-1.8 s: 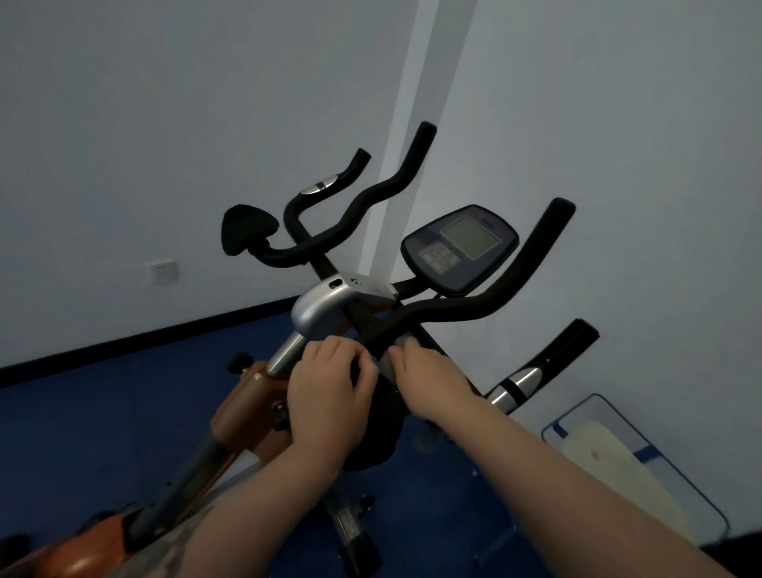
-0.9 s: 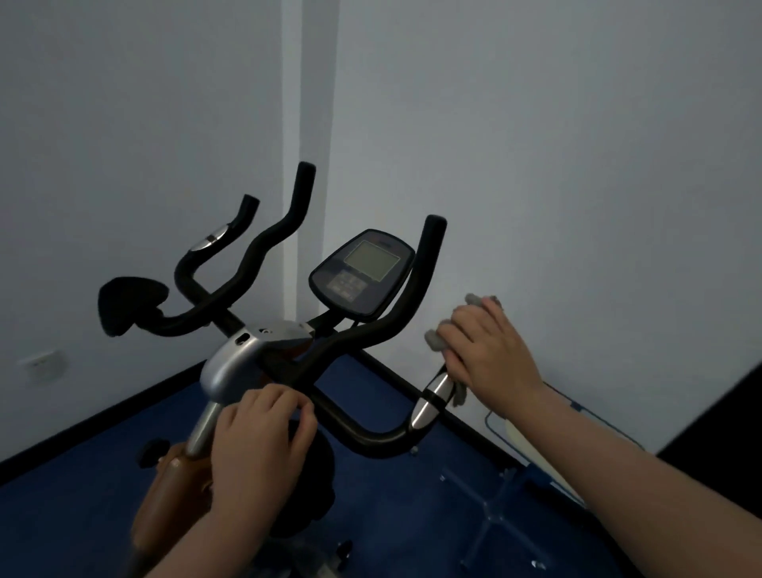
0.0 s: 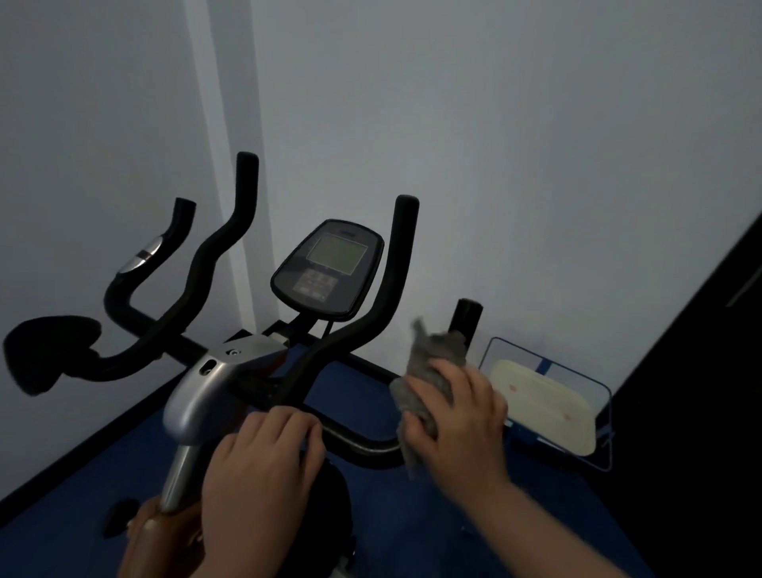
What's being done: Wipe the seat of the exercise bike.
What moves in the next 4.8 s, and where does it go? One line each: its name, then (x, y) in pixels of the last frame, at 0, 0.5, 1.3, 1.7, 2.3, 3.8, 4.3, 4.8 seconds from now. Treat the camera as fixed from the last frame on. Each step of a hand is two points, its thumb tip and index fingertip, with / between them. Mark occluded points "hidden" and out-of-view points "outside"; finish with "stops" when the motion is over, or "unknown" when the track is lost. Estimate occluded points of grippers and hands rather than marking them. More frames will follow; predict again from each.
grey cleaning cloth: (425, 379) (376, 446) (262, 340) (245, 393) (262, 397) (306, 360) (357, 309) (400, 242)
left hand: (312, 428)/(308, 434) (299, 436)/(301, 440) (272, 440)/(267, 425) (269, 438)/(266, 426) (279, 443)/(255, 443) (282, 440)/(269, 409) (288, 431)/(281, 380) (325, 389)/(294, 334)
right hand: (407, 412)/(406, 380) (373, 447)/(363, 421) (271, 351)/(241, 329) (247, 393)/(241, 394) (285, 419)/(247, 420) (294, 367)/(278, 344) (345, 297)/(332, 270) (389, 239)/(381, 221)

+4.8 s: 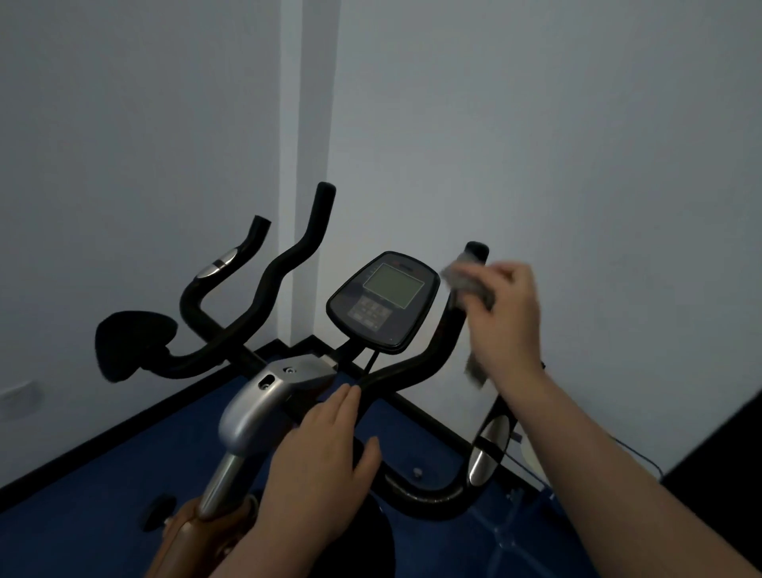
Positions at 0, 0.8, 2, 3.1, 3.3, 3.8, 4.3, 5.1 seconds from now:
grey cleaning cloth: (469, 290) (430, 361) (461, 301) (396, 357) (351, 401) (400, 478) (355, 453) (486, 420)
left hand: (379, 426)/(354, 365) (366, 424)/(361, 385) (356, 429)/(351, 388) (284, 463)/(310, 438) (288, 465)/(315, 443) (334, 485)/(339, 459) (324, 486)/(329, 472) (326, 485)/(334, 480)
right hand: (459, 285)/(453, 266) (398, 373)/(393, 352) (474, 304)/(473, 267) (402, 347)/(379, 325) (341, 430)/(315, 407) (408, 503)/(373, 481) (360, 461)/(363, 449) (490, 446)/(479, 434)

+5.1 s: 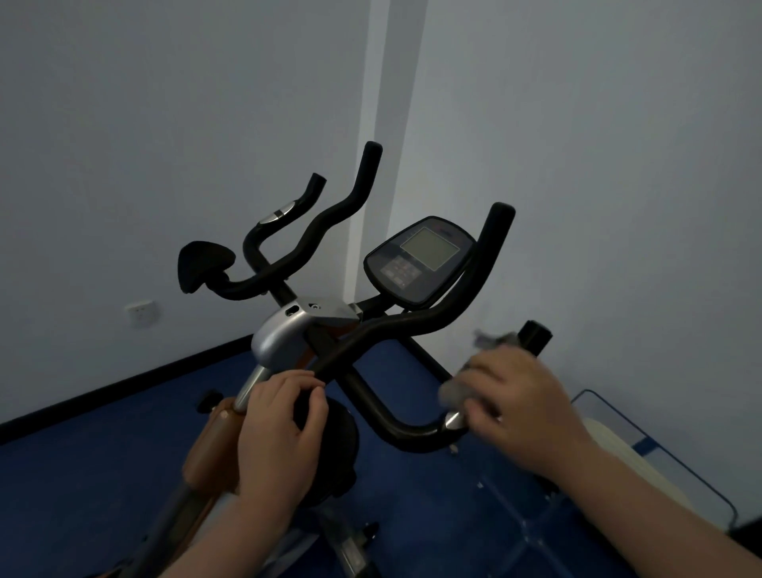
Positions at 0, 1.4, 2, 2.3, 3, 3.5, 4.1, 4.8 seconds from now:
grey cleaning cloth: (474, 375) (320, 418) (329, 431) (334, 422) (342, 444) (348, 434) (329, 445) (334, 442)
left hand: (317, 396)/(323, 393) (279, 386)/(298, 401) (286, 393)/(294, 417) (304, 391)/(302, 414) (325, 383)/(313, 407) (321, 381)/(315, 405) (324, 382)/(315, 405) (315, 375)/(318, 396)
right hand: (471, 398)/(466, 388) (327, 378)/(332, 393) (339, 420)/(351, 410) (345, 402)/(367, 394) (352, 423)/(368, 428) (368, 411)/(379, 425) (361, 410)/(368, 423) (355, 434)/(365, 427)

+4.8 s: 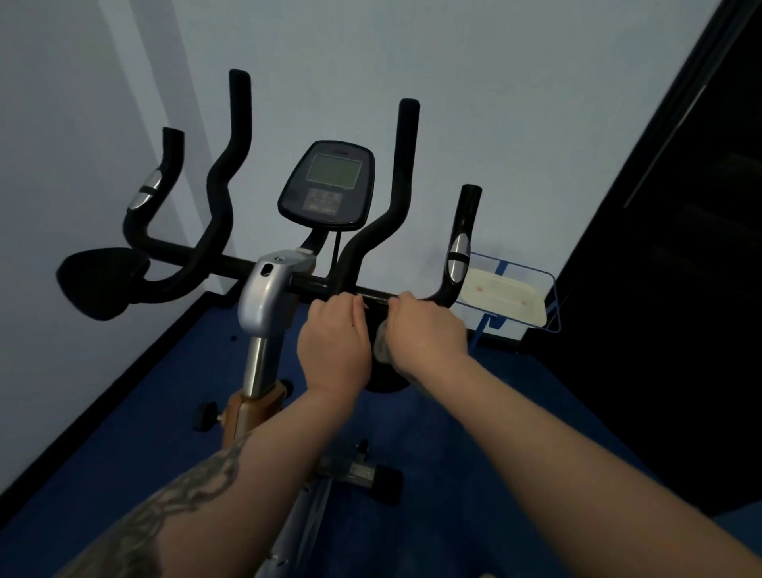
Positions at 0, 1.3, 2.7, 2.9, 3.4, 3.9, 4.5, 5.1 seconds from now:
grey cleaning cloth: (383, 344) (398, 363) (376, 355) (384, 348) (388, 348) (379, 350) (385, 347) (402, 359)
left hand: (352, 297)/(357, 315) (353, 300)/(356, 318) (325, 361)/(334, 364) (340, 346)/(342, 362) (338, 340)/(351, 365) (349, 305)/(358, 322) (355, 303)/(361, 317) (358, 303)/(360, 316)
right hand: (396, 328)/(400, 318) (404, 313)/(412, 324) (326, 316)/(327, 331) (344, 307)/(344, 329) (368, 299)/(371, 314) (377, 312)/(383, 312) (397, 302)/(401, 309) (411, 346)/(429, 330)

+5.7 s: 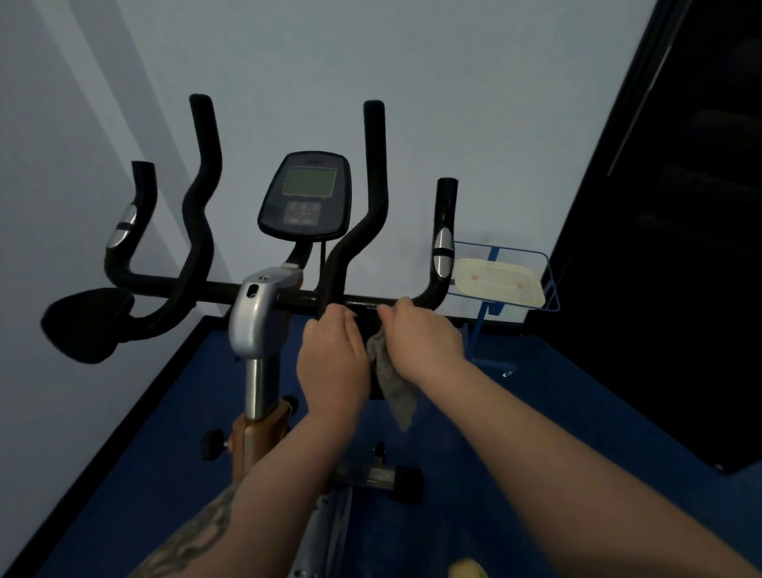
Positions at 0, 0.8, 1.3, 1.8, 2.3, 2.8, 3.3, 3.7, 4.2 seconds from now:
left hand: (345, 313)/(352, 328) (341, 317)/(350, 332) (328, 321)/(341, 339) (328, 322)/(341, 344) (328, 324)/(345, 348) (327, 326)/(343, 349) (323, 327)/(341, 346) (326, 323)/(343, 349) (328, 323)/(345, 348)
right hand: (384, 309)/(396, 317) (373, 312)/(370, 302) (348, 310)/(337, 302) (356, 315)/(346, 305) (373, 331)/(364, 314) (382, 330)/(367, 309) (380, 316)/(383, 315) (400, 312)/(409, 337) (396, 307)/(407, 325)

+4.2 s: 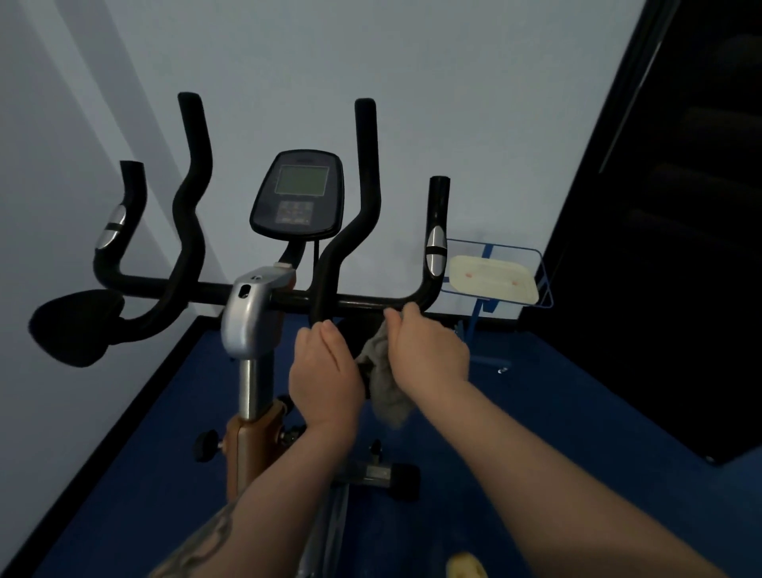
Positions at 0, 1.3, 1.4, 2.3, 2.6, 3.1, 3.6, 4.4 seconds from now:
grey cleaning cloth: (383, 374) (391, 361) (387, 361) (384, 359) (379, 360) (379, 360) (386, 350) (386, 356)
left hand: (321, 322)/(339, 348) (321, 325)/(342, 344) (319, 326)/(342, 344) (319, 325)/(343, 344) (328, 325)/(340, 344) (339, 325)/(341, 323) stops
right hand: (390, 306)/(401, 324) (344, 320)/(339, 328) (348, 322)/(331, 326) (361, 324)/(367, 328) (351, 314)/(355, 325) (380, 323)/(375, 318) (387, 356)/(391, 309) (380, 358)/(391, 303)

